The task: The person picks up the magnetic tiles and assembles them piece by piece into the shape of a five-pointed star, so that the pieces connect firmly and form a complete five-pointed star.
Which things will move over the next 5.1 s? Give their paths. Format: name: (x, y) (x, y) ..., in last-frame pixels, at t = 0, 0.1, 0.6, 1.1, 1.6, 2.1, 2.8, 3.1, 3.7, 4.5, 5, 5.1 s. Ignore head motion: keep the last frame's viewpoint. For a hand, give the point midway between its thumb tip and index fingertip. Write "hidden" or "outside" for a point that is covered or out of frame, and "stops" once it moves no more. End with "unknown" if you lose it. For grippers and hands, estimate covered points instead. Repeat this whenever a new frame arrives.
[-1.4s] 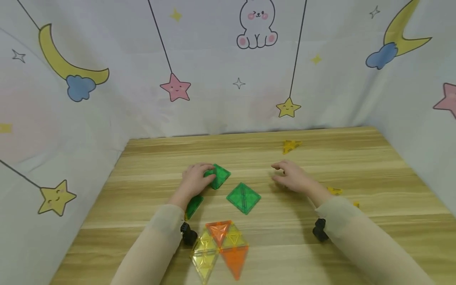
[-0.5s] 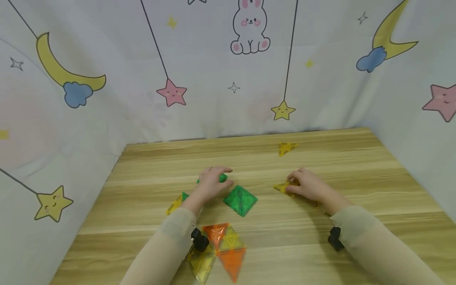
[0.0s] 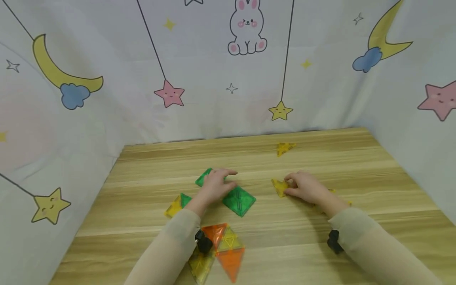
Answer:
yellow triangular magnetic tile: (280, 188) (278, 187) (271, 190) (272, 191) (275, 191) (269, 193) (259, 185) (254, 177) (254, 174) stops
yellow triangular magnetic tile: (331, 191) (331, 191) (331, 191) (331, 191) (318, 194) (294, 191) (280, 180) (275, 174) (266, 173) (263, 172) stops
left hand: (234, 177) (236, 178) (241, 179) (260, 183) (270, 187) (261, 188) (252, 180) (247, 174) stops
right hand: (279, 185) (275, 185) (267, 186) (289, 183) (308, 192) (289, 186) (279, 180) (273, 175) (264, 173) (265, 170) (277, 156) (277, 156)

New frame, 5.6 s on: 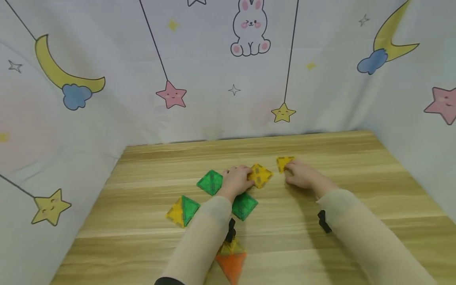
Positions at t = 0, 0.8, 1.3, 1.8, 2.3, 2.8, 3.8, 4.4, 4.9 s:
yellow triangular magnetic tile: (284, 163) (289, 184) (289, 193) (288, 195) (287, 197) stops
yellow triangular magnetic tile: (355, 214) (355, 214) (355, 214) (355, 214) (355, 214) (342, 216) (318, 205) (306, 201) (300, 199)
left hand: (250, 175) (256, 172) (282, 191) (282, 195) (282, 198) (282, 197) (282, 198) (283, 201) (285, 201)
right hand: (281, 171) (292, 195) (292, 204) (293, 206) (312, 204) (340, 210) (310, 200) (299, 194) (292, 194)

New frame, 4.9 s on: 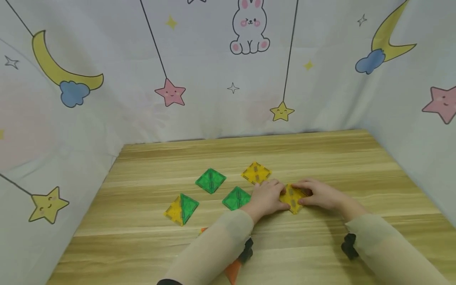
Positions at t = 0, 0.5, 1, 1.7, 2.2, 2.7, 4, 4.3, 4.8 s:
left hand: (283, 199) (281, 199) (272, 193) (245, 189) (237, 194) stops

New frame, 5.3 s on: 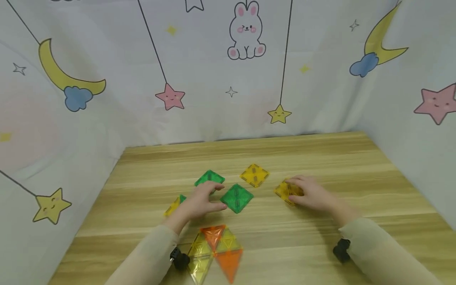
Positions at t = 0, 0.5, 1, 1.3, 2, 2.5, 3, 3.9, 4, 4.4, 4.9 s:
orange and yellow magnetic tile assembly: (214, 253) (214, 253) (215, 251) (221, 248) (245, 240) stops
left hand: (222, 195) (206, 219) (202, 236) (211, 233) (236, 225) (227, 230) (219, 239) stops
right hand: (281, 188) (255, 213) (243, 225) (244, 225) (252, 228) (258, 229) (263, 232) (259, 232) (259, 232) (259, 231) (254, 223)

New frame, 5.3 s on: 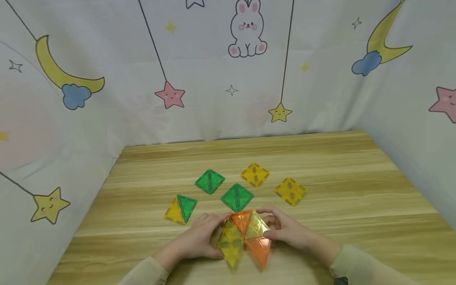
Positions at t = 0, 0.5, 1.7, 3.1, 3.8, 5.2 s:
left hand: (224, 232) (230, 235) (232, 230) (232, 229) (233, 224) (232, 228)
right hand: (256, 220) (255, 222) (253, 223) (250, 224) (245, 224) (241, 228)

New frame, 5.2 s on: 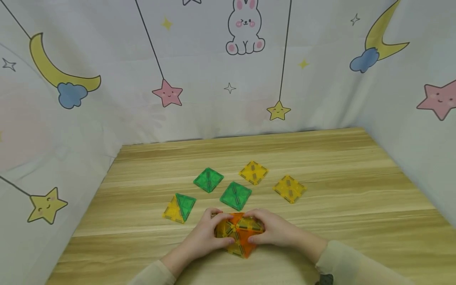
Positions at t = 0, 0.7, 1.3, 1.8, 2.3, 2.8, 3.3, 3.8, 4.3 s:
yellow triangular magnetic tile: (284, 188) (284, 188) (284, 188) (284, 188) (284, 188) (284, 188) (283, 187) (278, 193) (264, 200)
yellow triangular magnetic tile: (295, 188) (295, 188) (295, 188) (295, 188) (295, 188) (295, 188) (294, 187) (289, 192) (276, 200)
left hand: (231, 226) (231, 229) (232, 231) (232, 232) (232, 223) (230, 206) (229, 201) (236, 196) (246, 196)
right hand: (240, 226) (241, 227) (242, 230) (243, 231) (244, 228) (263, 199) (281, 187) (278, 193) (265, 199)

